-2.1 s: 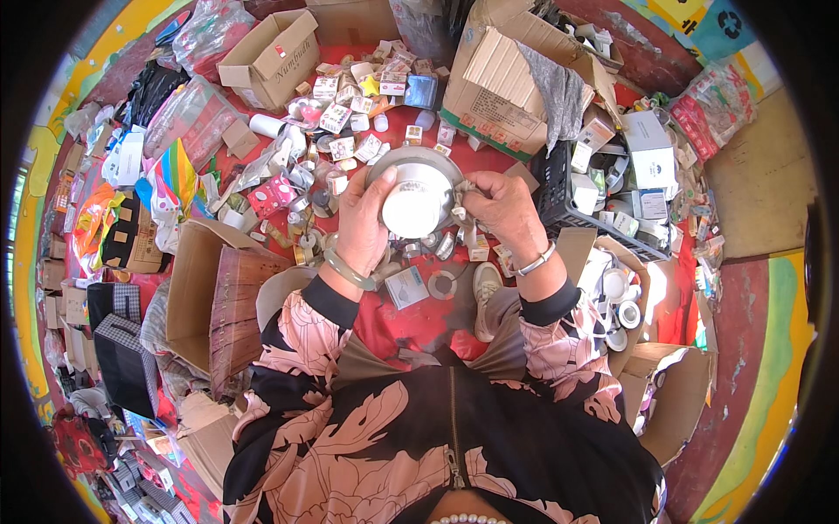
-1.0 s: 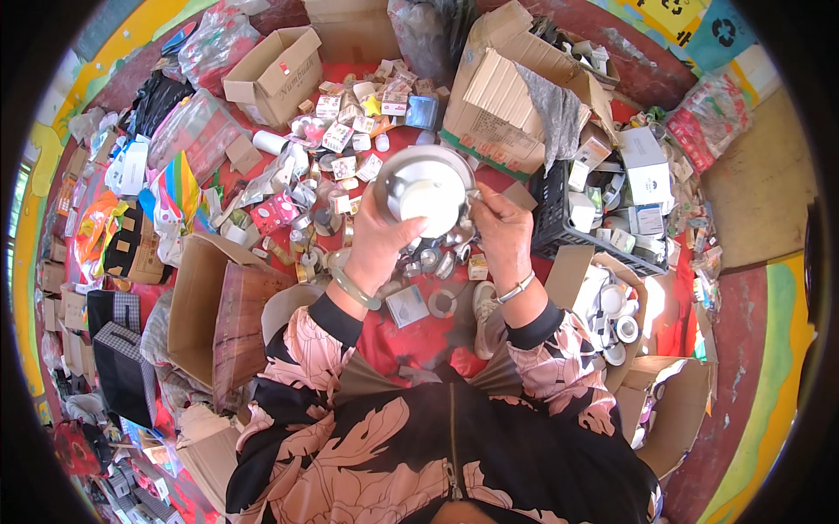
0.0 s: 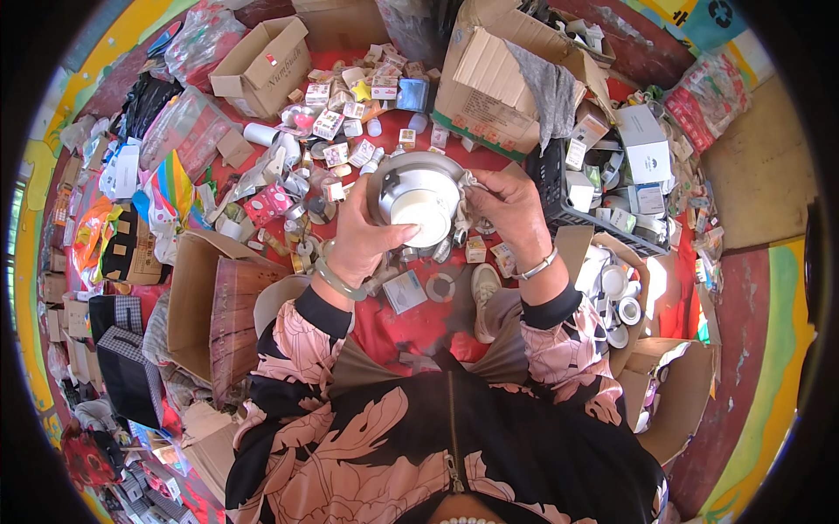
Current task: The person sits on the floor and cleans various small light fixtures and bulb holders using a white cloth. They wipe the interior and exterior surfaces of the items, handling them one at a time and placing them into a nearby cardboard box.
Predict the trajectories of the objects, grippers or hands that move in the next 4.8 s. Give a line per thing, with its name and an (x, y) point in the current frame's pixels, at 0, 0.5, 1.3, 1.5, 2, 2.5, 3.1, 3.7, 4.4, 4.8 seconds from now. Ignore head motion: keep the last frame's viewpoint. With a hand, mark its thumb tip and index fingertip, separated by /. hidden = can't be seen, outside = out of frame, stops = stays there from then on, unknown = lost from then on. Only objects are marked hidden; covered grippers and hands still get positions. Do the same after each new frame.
round silver and white downlight fixture: (418, 203) (443, 241) (414, 211) (405, 211) (383, 172) (409, 187) (392, 174) stops
dirty white cloth: (467, 194) (468, 209) (455, 200) (426, 201) (425, 206) (444, 180) (441, 189) (441, 207) (513, 224) (535, 191)
left hand: (417, 230)/(403, 172) (437, 269)/(438, 209) (430, 241)/(422, 187) (422, 238)/(413, 181) (374, 197)/(361, 150) (376, 176)/(399, 154) (344, 165)/(366, 155) (341, 168)/(362, 154) stops
right hand: (470, 192)/(461, 176) (466, 205)/(466, 205) (477, 185)/(471, 171) (444, 218)/(424, 195) (447, 218)/(437, 196) (451, 184)/(449, 168) (456, 190)/(454, 175) (453, 203)/(449, 187) (512, 208)/(498, 195) (538, 188)/(534, 176)

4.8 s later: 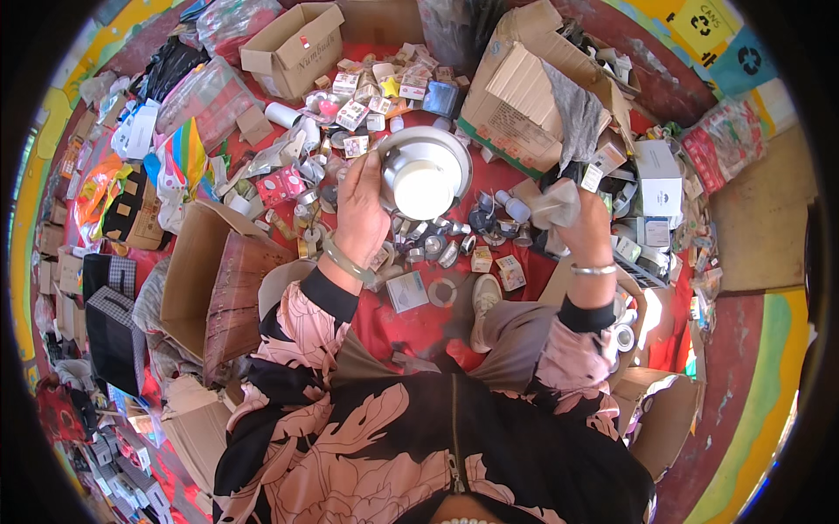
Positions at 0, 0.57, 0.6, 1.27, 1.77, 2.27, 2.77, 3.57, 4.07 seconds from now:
round silver and white downlight fixture: (423, 177) (453, 223) (453, 225) (448, 268) (464, 165) (442, 166) (462, 200) (450, 185) (451, 186)
dirty white cloth: (556, 210) (480, 181) (479, 179) (472, 249) (499, 197) (475, 208) (508, 211) (499, 192) (495, 202)
left hand: (371, 159)/(392, 148) (432, 194)/(433, 191) (434, 196)/(433, 191) (446, 217)/(447, 217) (440, 194)/(439, 173) (440, 205)/(434, 162) (446, 236)/(452, 196) (435, 221)/(438, 172) (412, 189)/(438, 162)
right hand: (559, 207)/(557, 195) (496, 209)/(493, 178) (491, 212)/(489, 178) (471, 224)/(465, 219) (507, 181)/(498, 173) (486, 187)/(483, 179) (506, 191)/(517, 188) (502, 200)/(504, 192) (497, 202)/(506, 194)

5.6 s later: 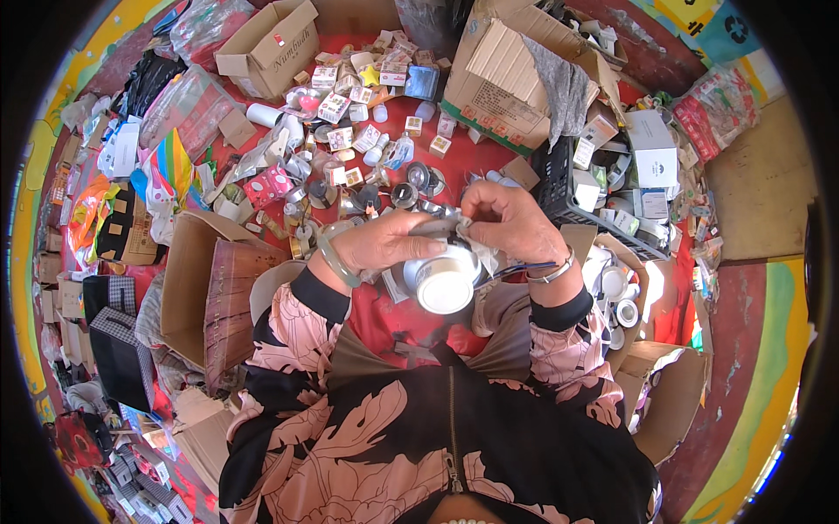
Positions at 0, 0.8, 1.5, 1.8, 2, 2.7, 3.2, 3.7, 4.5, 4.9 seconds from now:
round silver and white downlight fixture: (442, 270) (441, 278) (436, 278) (436, 260) (431, 249) (410, 201) (417, 208) (396, 179) (385, 169) (380, 159)
dirty white cloth: (461, 228) (448, 244) (459, 248) (458, 223) (464, 216) (505, 196) (454, 148) (562, 185) (399, 122) (421, 132)
left hand: (438, 251)/(452, 234) (450, 268)/(453, 245) (449, 265)/(452, 250) (440, 248)/(447, 228) (426, 232)/(436, 211) (381, 184)/(394, 161) (390, 192)/(400, 167) (349, 167)/(368, 148) (354, 157)/(376, 140) (350, 158)/(368, 143)
right hand: (467, 232)/(470, 220) (448, 231)/(447, 221) (451, 235)/(457, 222) (454, 222)/(466, 211) (460, 214)/(474, 207) (534, 183)/(536, 166) (490, 195)/(482, 160) (590, 185)/(588, 148) (430, 183)/(410, 141) (425, 199)/(410, 157)

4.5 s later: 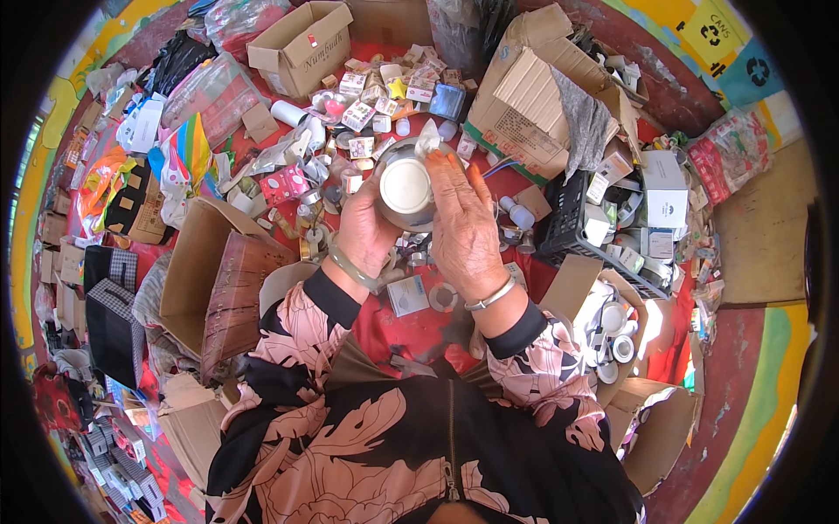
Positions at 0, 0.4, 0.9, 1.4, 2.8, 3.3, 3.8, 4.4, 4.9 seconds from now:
round silver and white downlight fixture: (409, 185) (405, 175) (404, 171) (429, 183) (419, 168) (441, 211) (445, 191) (448, 231) (465, 228)
dirty white cloth: (430, 141) (449, 155) (447, 178) (475, 200) (443, 222) (445, 177) (488, 176) (472, 194) (543, 188)
left hand: (381, 169)/(403, 155) (376, 170)/(394, 157) (370, 168)/(388, 150) (383, 171)/(411, 156) (383, 160)/(396, 146) (430, 188)/(444, 176) (453, 213)/(434, 162) (468, 253)/(459, 196) (461, 257)/(459, 194)
right hand: (451, 205)/(438, 161) (445, 220)/(436, 177) (456, 231)/(446, 195) (494, 189)/(496, 175) (467, 221)/(458, 203) (459, 212)/(456, 188) (494, 189)/(502, 174) (464, 228)/(458, 223) (571, 179)/(572, 166)

